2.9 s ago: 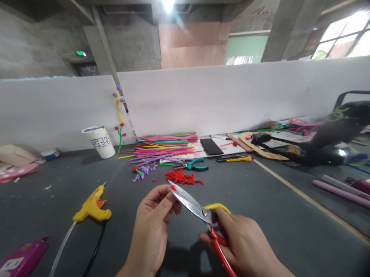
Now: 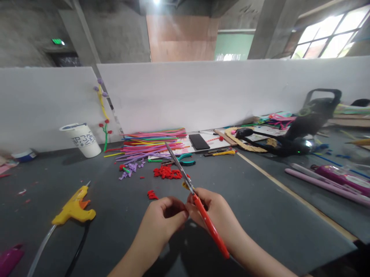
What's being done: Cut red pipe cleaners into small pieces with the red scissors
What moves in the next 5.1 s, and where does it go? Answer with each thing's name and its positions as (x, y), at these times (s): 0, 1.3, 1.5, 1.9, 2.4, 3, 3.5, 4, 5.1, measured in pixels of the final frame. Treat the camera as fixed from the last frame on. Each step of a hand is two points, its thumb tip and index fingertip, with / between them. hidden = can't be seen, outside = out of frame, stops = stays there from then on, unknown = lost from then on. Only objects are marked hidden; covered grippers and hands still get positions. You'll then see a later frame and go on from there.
red and yellow handled scissors: (194, 195) (196, 209) (196, 210) (198, 208) (193, 211) (193, 211) (193, 212) (193, 212) (193, 192)
small red pipe cleaner piece: (187, 213) (162, 187) (163, 188) (159, 187) (159, 188) (159, 187) (158, 187) (157, 187) (183, 210)
left hand: (189, 214)/(188, 213) (164, 194)/(165, 193) (163, 195)/(163, 197) (161, 192)/(160, 194) (160, 195)/(159, 195) (160, 195)/(161, 196) (160, 195)/(162, 195) (160, 195)/(162, 196) (190, 215)/(189, 218)
right hand: (191, 210)/(193, 211) (192, 227)/(205, 216) (190, 227)/(204, 216) (190, 231)/(202, 218) (186, 228)/(201, 219) (186, 230)/(201, 222) (186, 229)/(200, 222) (186, 229)/(202, 225) (185, 209)/(185, 210)

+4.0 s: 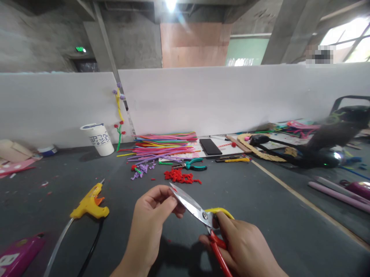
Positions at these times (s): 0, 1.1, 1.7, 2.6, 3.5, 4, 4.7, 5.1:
red and yellow handled scissors: (208, 219) (210, 199) (214, 198) (212, 209) (215, 220) (215, 221) (214, 220) (220, 209)
small red pipe cleaner piece: (174, 190) (200, 217) (205, 223) (182, 194) (180, 194) (180, 194) (179, 195) (190, 204)
left hand: (177, 198)/(179, 200) (207, 222)/(206, 226) (209, 228)/(207, 232) (185, 198)/(185, 200) (184, 200)/(185, 198) (184, 201)/(185, 200) (184, 199)/(185, 199) (194, 207)/(193, 211)
right hand: (202, 237)/(217, 235) (201, 216)/(200, 217) (206, 216)/(205, 219) (206, 232)/(218, 222) (210, 241)/(222, 230) (210, 239)/(222, 232) (210, 237)/(225, 236) (213, 220)/(218, 229)

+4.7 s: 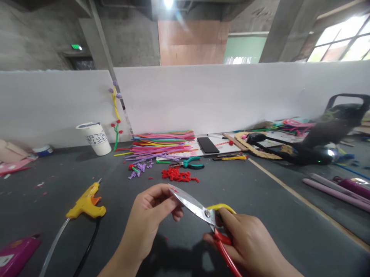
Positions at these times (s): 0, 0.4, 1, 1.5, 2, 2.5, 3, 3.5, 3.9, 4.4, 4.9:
red and yellow handled scissors: (210, 218) (216, 206) (204, 202) (205, 201) (211, 189) (213, 188) (213, 197) (210, 213) (209, 218) (209, 216) (214, 198)
small red pipe cleaner piece: (175, 193) (185, 202) (192, 211) (198, 218) (199, 217) (193, 208) (196, 212) (176, 187) (177, 190) (174, 187) (151, 189)
left hand: (179, 197)/(180, 197) (190, 205)/(188, 209) (190, 216)/(195, 221) (195, 219)/(196, 225) (199, 221)/(199, 224) (194, 212)/(193, 214) (198, 215)/(196, 219) (179, 193)/(179, 195) (182, 197)/(181, 195) (181, 198)/(181, 199) (151, 190)/(153, 196)
right hand: (205, 234)/(221, 233) (209, 217)/(214, 226) (200, 211)/(202, 214) (198, 212)/(200, 216) (198, 207)/(204, 219) (199, 197)/(202, 206) (199, 204)/(204, 211) (201, 234)/(214, 225) (201, 237)/(216, 234) (202, 231)/(217, 233) (206, 208)/(221, 216)

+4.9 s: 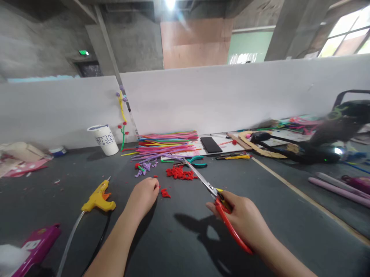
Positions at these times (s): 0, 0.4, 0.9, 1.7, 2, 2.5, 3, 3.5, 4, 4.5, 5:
red and yellow handled scissors: (215, 195) (213, 193) (212, 185) (211, 187) (203, 207) (203, 213) (205, 217) (214, 195) (208, 195) (205, 199) (201, 190)
small red pipe cleaner piece: hidden hidden (169, 174) (186, 180) (177, 187) (180, 192) (184, 197) (187, 203) (195, 214) (191, 203) (188, 193)
left hand: (156, 187)/(158, 193) (156, 185)/(161, 187) (164, 181)/(170, 178) (185, 180)/(187, 182) (178, 188)/(178, 192) (178, 193)/(179, 198) (179, 199)/(180, 202) (186, 201)/(184, 199) (195, 205)/(194, 211) (201, 218)/(200, 216) (191, 195)/(190, 198)
right hand: (208, 204)/(222, 212) (207, 201)/(219, 208) (208, 192)/(215, 192) (203, 188)/(210, 198) (196, 218)/(206, 218) (197, 230)/(210, 223) (199, 234)/(214, 230) (202, 207)/(204, 210) (196, 207)/(200, 214) (199, 208)/(201, 212) (204, 201)/(209, 203)

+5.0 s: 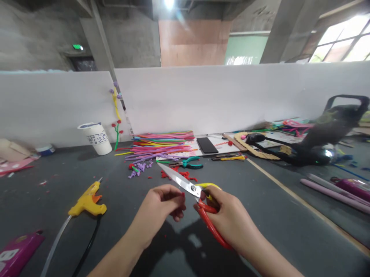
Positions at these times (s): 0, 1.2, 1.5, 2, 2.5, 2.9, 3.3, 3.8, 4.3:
red and yellow handled scissors: (197, 193) (198, 214) stops
small red pipe cleaner piece: (183, 196) (164, 191) stops
left hand: (186, 199)/(185, 202) (165, 195)/(165, 194) stops
right hand: (199, 204)/(205, 206) (191, 232)/(208, 227) (191, 231)/(207, 225) (192, 228)/(209, 226) (193, 231)/(209, 228) (192, 231)/(209, 229) (193, 232)/(209, 229) (191, 233)/(209, 231) (194, 230)/(213, 233)

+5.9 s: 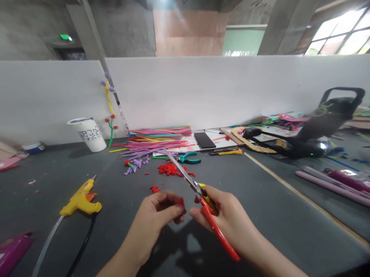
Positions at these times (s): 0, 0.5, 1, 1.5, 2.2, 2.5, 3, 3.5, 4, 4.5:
red and yellow handled scissors: (200, 195) (200, 214) (200, 213) (200, 213) (205, 208) (210, 195) (198, 196) (198, 196) (202, 211) (199, 211)
small red pipe cleaner piece: (182, 202) (167, 188) (167, 188) (166, 187) (169, 191) (190, 209) (192, 219) (183, 204) (167, 186) (165, 187)
left hand: (185, 207)/(184, 206) (170, 198)/(171, 193) (168, 198)/(170, 192) (168, 199)/(169, 193) (170, 194)/(171, 192) (191, 215)/(193, 220) (193, 218)/(194, 214) (184, 208)/(184, 208) (168, 194)/(169, 192) (167, 198)/(170, 193)
right hand: (194, 211)/(202, 212) (192, 234)/(206, 224) (192, 233)/(206, 223) (192, 230)/(208, 225) (198, 224)/(216, 229) (196, 207)/(196, 210) (194, 211)/(196, 212) (191, 208)/(196, 211) (194, 231)/(208, 221) (191, 229)/(207, 223)

